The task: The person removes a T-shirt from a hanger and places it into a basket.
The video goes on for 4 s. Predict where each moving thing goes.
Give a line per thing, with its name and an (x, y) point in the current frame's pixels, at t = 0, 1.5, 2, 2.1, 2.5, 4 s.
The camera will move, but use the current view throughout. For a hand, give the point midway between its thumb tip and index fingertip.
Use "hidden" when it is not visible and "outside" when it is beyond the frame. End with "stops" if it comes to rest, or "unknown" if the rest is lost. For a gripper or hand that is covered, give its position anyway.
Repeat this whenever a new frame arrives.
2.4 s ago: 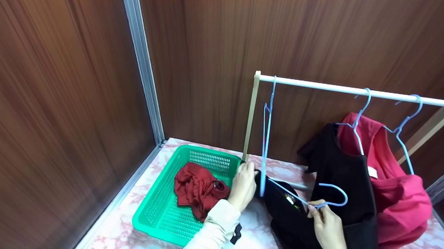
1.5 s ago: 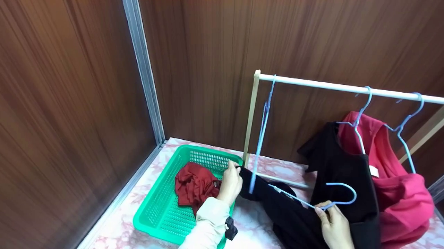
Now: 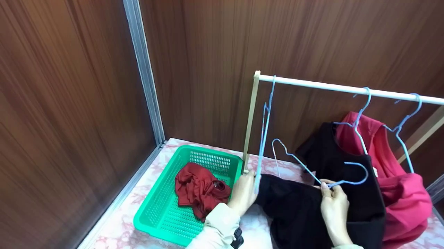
black T-shirt with print: (293, 211) (282, 223) stops
blue wire hanger: (319, 183) (289, 177) (290, 174) (292, 173) (288, 171) (289, 158)
left hand: (261, 176) (289, 190) (291, 195) (290, 195) (287, 193) (286, 190)
right hand: (325, 179) (297, 178) (293, 178) (291, 178) (288, 183) (287, 175)

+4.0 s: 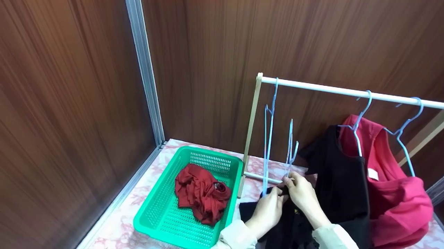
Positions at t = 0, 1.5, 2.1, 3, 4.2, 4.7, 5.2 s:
black T-shirt with print: (286, 225) (283, 223) (284, 221) (284, 221) hidden hidden (279, 219)
blue wire hanger: (290, 160) (293, 152) (296, 144) (303, 129) (292, 132) (287, 137) (288, 137)
left hand: (287, 193) (293, 199) (296, 206) (283, 206) unknown
right hand: (288, 178) (294, 159) (300, 149) (304, 129) (296, 127) (290, 131) (292, 132)

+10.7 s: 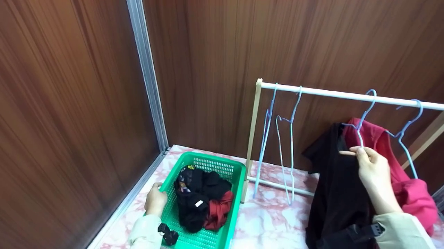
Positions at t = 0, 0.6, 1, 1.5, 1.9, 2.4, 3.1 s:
plain black T-shirt: (340, 187) (335, 184) (333, 182) (331, 183) (327, 188) (323, 194) (313, 197)
blue wire hanger: (359, 133) (357, 132) (362, 131) (362, 137) (356, 146) (347, 160) (338, 173)
left hand: (166, 185) (166, 185) (166, 185) (167, 185) (166, 185) (168, 182) (204, 168)
right hand: (356, 145) (355, 148) (359, 146) (359, 154) (355, 165) (351, 178) (346, 189)

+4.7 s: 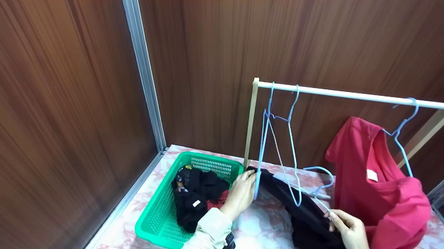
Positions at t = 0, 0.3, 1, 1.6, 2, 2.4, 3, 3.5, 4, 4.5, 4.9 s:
plain black T-shirt: (302, 213) (300, 215) (299, 219) (301, 220) (299, 219) (299, 219) (298, 219) (303, 220) (302, 219) (299, 220) (296, 220)
blue wire hanger: (312, 196) (308, 201) (313, 202) (313, 202) (316, 202) (320, 203) (326, 204) (332, 202) (329, 199) (325, 199) (323, 195)
left hand: (260, 176) (265, 180) (269, 186) (267, 181) (261, 177) (258, 176) (252, 172) (248, 174) (247, 175) (254, 178) (269, 188)
right hand: (330, 213) (328, 218) (322, 205) (317, 201) (320, 202) (324, 202) (332, 202) (339, 201) (336, 199) (332, 198) (332, 193)

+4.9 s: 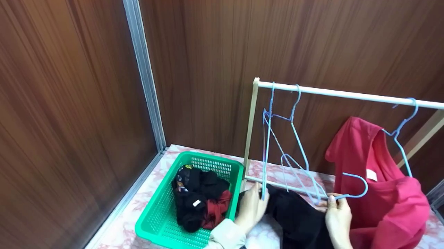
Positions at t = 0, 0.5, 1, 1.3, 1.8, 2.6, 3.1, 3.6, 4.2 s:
plain black T-shirt: (296, 219) (294, 223) (290, 228) (291, 228) (291, 231) (290, 230) (290, 229) (288, 228) (282, 222)
blue wire hanger: (323, 194) (315, 192) (308, 192) (304, 192) (298, 189) (297, 190) (304, 182) (312, 181) (316, 184)
left hand: (269, 187) (292, 200) (296, 205) (296, 208) (299, 216) (292, 207) (292, 207) (293, 215) (287, 232)
right hand: (332, 193) (323, 191) (311, 194) (304, 193) (304, 192) (294, 192) (298, 189) (312, 183) (317, 180)

